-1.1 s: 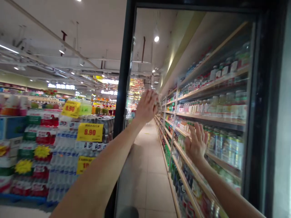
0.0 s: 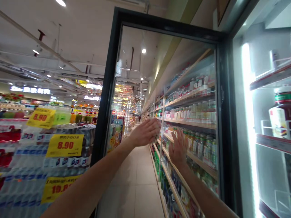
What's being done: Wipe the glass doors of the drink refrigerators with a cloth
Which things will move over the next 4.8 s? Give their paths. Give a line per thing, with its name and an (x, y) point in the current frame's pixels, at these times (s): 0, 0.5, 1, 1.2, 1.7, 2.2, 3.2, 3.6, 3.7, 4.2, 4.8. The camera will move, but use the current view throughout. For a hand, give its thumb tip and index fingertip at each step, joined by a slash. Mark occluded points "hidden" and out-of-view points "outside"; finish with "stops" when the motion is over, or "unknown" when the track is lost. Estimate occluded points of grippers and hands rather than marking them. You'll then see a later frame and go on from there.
small whitish cleaning cloth: (156, 129) (138, 126) (139, 127) (148, 139) (138, 141) (165, 105) (203, 106) (203, 111) (204, 112) (198, 119) (165, 129)
left hand: (153, 134)/(160, 127) (139, 132)/(144, 121) (139, 132)/(144, 121) (147, 143)/(153, 133) (138, 149)/(137, 131) (134, 147)/(133, 131) (137, 129)/(136, 114) (137, 129)/(136, 115) (137, 129)/(136, 114) (137, 129)/(136, 115) (140, 134)/(136, 121)
right hand: (171, 142)/(171, 132) (171, 143)/(172, 131) (170, 142)/(172, 132) (171, 142)/(172, 132) (139, 145)/(137, 133) (165, 110)/(163, 103) (195, 112)/(195, 101) (196, 117)/(194, 109) (197, 118)/(197, 109) (192, 125)/(192, 115) (166, 137)/(163, 128)

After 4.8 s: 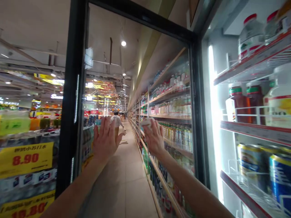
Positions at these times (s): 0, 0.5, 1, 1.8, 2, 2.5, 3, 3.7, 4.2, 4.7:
small whitish cleaning cloth: (147, 125) (146, 133) (141, 140) (182, 133) (144, 146) (145, 145) (138, 156) (165, 149) (169, 155) (177, 152)
left hand: (122, 134)/(115, 120) (122, 141)/(117, 128) (122, 141)/(117, 128) (127, 153)/(125, 139) (127, 152)/(124, 138) (127, 151)/(125, 138) (127, 151)/(124, 138) (118, 162)/(117, 149) stops
right hand: (149, 133)/(145, 125) (149, 142)/(145, 134) (144, 148)/(140, 141) (174, 139)/(177, 130) (147, 155)/(142, 147) (147, 156)/(142, 149) (141, 166)/(133, 160) (161, 157)/(159, 148) (163, 165)/(162, 154) (172, 159)/(172, 149)

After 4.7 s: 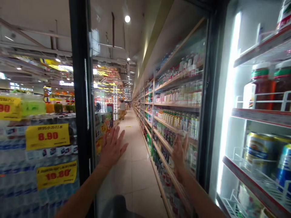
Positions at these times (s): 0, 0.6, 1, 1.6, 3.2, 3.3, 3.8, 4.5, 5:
small whitish cleaning cloth: (181, 136) (195, 120) (175, 120) (181, 118) (193, 115) (167, 113) (150, 118) (144, 121) (137, 124)
right hand: (176, 142)/(177, 133) (185, 126)/(188, 117) (170, 127)/(169, 119) (172, 128)/(174, 119) (185, 119)/(188, 110) (164, 124)/(163, 116) (151, 128)/(148, 120) (150, 128)/(145, 121) (145, 130)/(140, 123)

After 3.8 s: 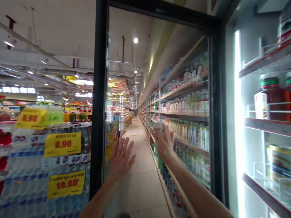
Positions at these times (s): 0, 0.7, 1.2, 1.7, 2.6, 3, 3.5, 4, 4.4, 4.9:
small whitish cleaning cloth: (159, 128) (152, 131) (146, 134) (145, 129) (198, 113) (191, 106) (185, 101) (165, 102) (136, 122) (148, 122)
left hand: (134, 154)/(133, 142) (134, 153)/(133, 142) (134, 153)/(133, 142) (133, 153)/(134, 142) (133, 126)/(130, 112) (133, 125)/(130, 112) (131, 125)/(129, 112) (131, 125)/(129, 113) stops
right hand: (159, 138)/(157, 130) (158, 138)/(153, 131) (154, 140)/(148, 133) (154, 135)/(148, 128) (190, 117)/(192, 109) (186, 114)/(185, 106) (183, 111)/(181, 103) (168, 111)/(164, 105) (147, 125)/(140, 121) (155, 127)/(150, 120)

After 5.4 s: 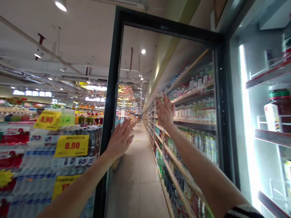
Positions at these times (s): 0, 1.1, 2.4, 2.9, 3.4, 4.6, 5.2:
small whitish cleaning cloth: (161, 99) (156, 125) (205, 146) (195, 139) (218, 141) (190, 120) (158, 116)
left hand: (132, 134)/(134, 122) (132, 145)/(132, 132) (135, 149)/(135, 138) unknown
right hand: (158, 108)/(155, 100) (153, 141)/(149, 133) (197, 154)/(198, 145) (185, 148)/(184, 138) (208, 141)/(210, 132) (188, 131)/(186, 122) (166, 122)/(160, 115)

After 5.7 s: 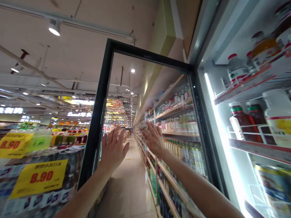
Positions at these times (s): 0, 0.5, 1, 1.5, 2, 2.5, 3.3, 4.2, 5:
small whitish cleaning cloth: (143, 127) (132, 123) (101, 181) (116, 204) (133, 172) (141, 173) (191, 159) (189, 163) outside
left hand: (126, 144)/(125, 131) (119, 146)/(121, 133) (103, 147)/(98, 131) (107, 148)/(106, 134) (123, 158)/(121, 143) (133, 166)/(131, 151) unknown
right hand: (151, 135)/(145, 128) (139, 129)/(134, 121) (113, 177)/(102, 177) (130, 194)/(118, 194) (140, 184)/(131, 178) (152, 175)/(145, 168) (182, 169)/(182, 157) (181, 174)/(181, 162) outside

